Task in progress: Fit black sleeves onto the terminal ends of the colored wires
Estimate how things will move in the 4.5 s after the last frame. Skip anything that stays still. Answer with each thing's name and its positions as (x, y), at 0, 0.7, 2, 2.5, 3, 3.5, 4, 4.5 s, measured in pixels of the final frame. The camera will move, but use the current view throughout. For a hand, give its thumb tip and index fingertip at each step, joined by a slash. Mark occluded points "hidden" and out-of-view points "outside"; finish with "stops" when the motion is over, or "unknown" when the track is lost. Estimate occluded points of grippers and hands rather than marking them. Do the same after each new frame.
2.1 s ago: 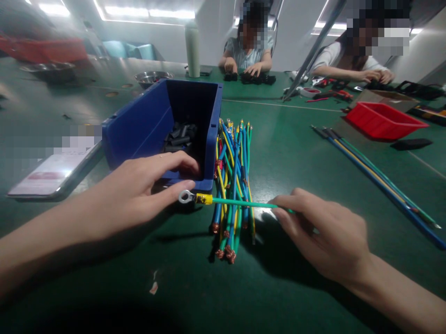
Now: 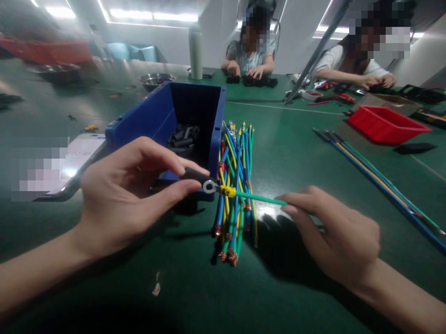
green-yellow wire with ring terminal: (277, 202) (277, 198) (269, 208) (273, 202) (274, 200) (275, 199) (271, 203) (268, 206)
black sleeve: (195, 177) (195, 174) (203, 207) (211, 193) (213, 190) (216, 192) (219, 200) (222, 205)
left hand: (198, 181)/(184, 171) (196, 175)/(190, 160) (215, 217)/(220, 202) (216, 208)/(205, 180) (210, 197)/(198, 179) (207, 196)/(203, 184) (214, 207)/(209, 195) (216, 211)/(211, 201)
right hand: (288, 206)/(280, 207) (287, 201)/(277, 200) (279, 209)/(267, 204) (280, 205)/(272, 202) (282, 203)/(275, 201) (282, 202)/(275, 200) (280, 204)/(272, 202) (279, 208)/(268, 205)

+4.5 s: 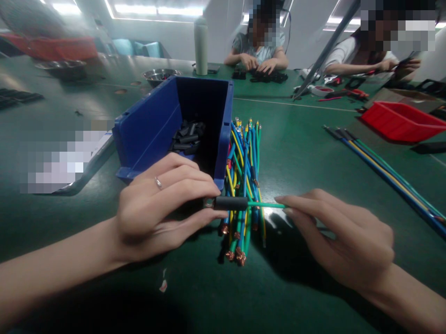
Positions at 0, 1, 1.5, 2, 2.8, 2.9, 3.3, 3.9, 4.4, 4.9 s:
green-yellow wire with ring terminal: (280, 206) (281, 206) (282, 204) (281, 204) (279, 205) (279, 205) (280, 203) (267, 222) (306, 166) (299, 183)
black sleeve: (231, 203) (234, 201) (234, 198) (235, 199) (232, 197) (233, 197) (235, 199) (216, 196) (282, 117) (283, 142)
left hand: (225, 210)/(220, 200) (204, 193)/(213, 203) (206, 195)/(215, 191) (205, 200)/(214, 193) (202, 197)/(220, 191) (202, 197)/(222, 191) (203, 199)/(220, 194) (191, 181)/(191, 204) (201, 197)/(206, 198) (239, 257)/(234, 256)
right hand: (290, 208)/(279, 205) (288, 207)/(282, 206) (287, 207)/(283, 206) (298, 205)/(285, 205) (292, 206)/(281, 206) (292, 208)/(281, 206) (291, 207)/(279, 205) (292, 244)/(260, 232) (306, 191)/(295, 176) (293, 186)/(287, 177)

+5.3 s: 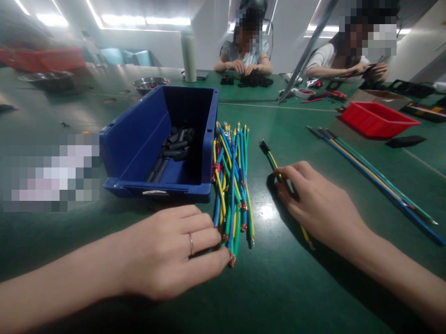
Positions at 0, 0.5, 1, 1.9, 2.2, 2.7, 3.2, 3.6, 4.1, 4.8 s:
green-yellow wire with ring terminal: (286, 183) (296, 183) (295, 183) (296, 179) (295, 179) (312, 166) (341, 162) (348, 158) (354, 158) (354, 158)
black sleeve: (265, 148) (276, 146) (275, 145) (275, 143) (274, 143) (273, 137) (314, 132) (319, 131) stops
yellow-green wire with flat lug: (249, 199) (249, 199) (249, 199) (249, 199) (249, 199) (249, 199) (249, 199) (249, 199) (249, 199) (260, 195)
right hand: (279, 185)/(278, 177) (287, 191)/(294, 187) (308, 212)/(301, 208) (290, 182)/(294, 176) (298, 195)/(301, 196) (316, 174)/(313, 175) (339, 166)/(338, 169) (338, 163)/(342, 166) (315, 166)/(314, 165) (257, 222)/(260, 219)

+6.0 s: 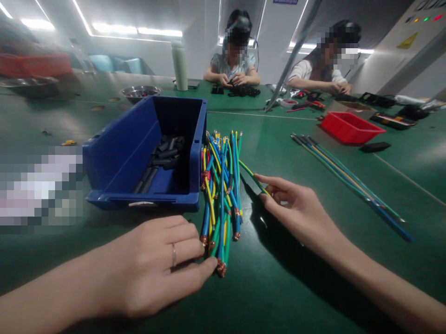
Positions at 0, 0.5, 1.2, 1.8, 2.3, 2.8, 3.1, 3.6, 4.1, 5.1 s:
yellow-green wire with flat lug: (265, 190) (268, 182) (268, 183) (271, 178) (245, 217) (231, 235) (231, 238) (256, 217) (253, 200) (251, 214)
left hand: (212, 267)/(220, 269) (209, 267)/(220, 268) (216, 269)/(233, 255) (215, 270)/(232, 257) (201, 273)/(230, 248) (195, 235)/(221, 235) (198, 240)/(224, 238) (165, 222)/(190, 219) (175, 187)/(171, 186) (171, 190)/(161, 210)
right hand: (261, 195)/(253, 181) (271, 197)/(261, 198) (272, 197)/(259, 177) (265, 190)/(260, 169) (265, 232)/(239, 233) (254, 241)/(236, 246) (251, 247)/(234, 244) (268, 222)/(245, 213) (263, 210)/(249, 207) (251, 220)/(251, 221)

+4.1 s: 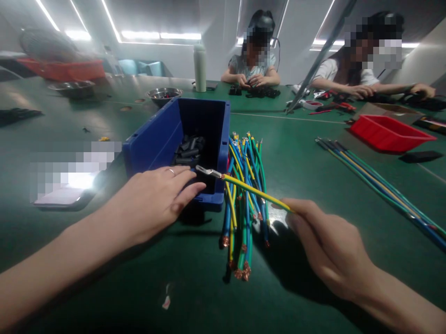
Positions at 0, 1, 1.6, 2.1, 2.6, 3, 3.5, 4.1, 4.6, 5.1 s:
yellow-green wire with flat lug: (286, 206) (284, 221) (297, 202) (296, 206) (295, 211) (294, 213) (291, 220) (289, 219) (291, 215) (288, 218)
black sleeve: hidden hidden (193, 189) (198, 179) (198, 188) (201, 192) (209, 210) (218, 209) (225, 202) (231, 211)
left hand: (204, 186)/(195, 185) (200, 189)/(188, 207) (203, 194)/(206, 192) (196, 182)/(204, 181) (202, 195)/(203, 191) (207, 200)/(210, 195) (217, 219)/(216, 208) (224, 230)/(223, 188) (207, 204)/(212, 195) (212, 211)/(218, 205)
right hand: (293, 217)/(276, 212) (280, 226)/(277, 227) (298, 209)/(285, 204) (293, 212)/(279, 199) (297, 217)/(283, 205) (297, 216)/(282, 206) (299, 221)/(278, 213) (294, 220)/(278, 213) (297, 217)/(281, 210) (294, 219)/(277, 210)

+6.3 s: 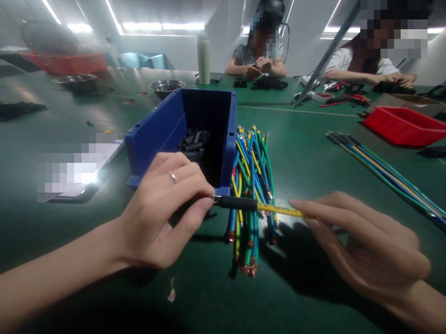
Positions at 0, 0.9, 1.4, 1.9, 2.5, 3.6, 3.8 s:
yellow-green wire with flat lug: (302, 214) (300, 208) (300, 209) (303, 208) (302, 208) (299, 227) (299, 230)
black sleeve: (238, 203) (238, 206) (240, 207) (243, 208) (240, 199) (237, 218) (237, 222)
left hand: (205, 198)/(209, 206) (209, 202)/(214, 204) (210, 204)/(219, 204) (211, 205)/(221, 206) (212, 195)/(223, 195) (206, 211)/(210, 220) (208, 220)/(208, 231)
right hand: (305, 215)/(289, 207) (304, 207)/(290, 202) (307, 208)/(294, 206) (307, 207)/(298, 207) (304, 205)/(297, 204) (297, 225)/(290, 224) (297, 227)/(289, 223)

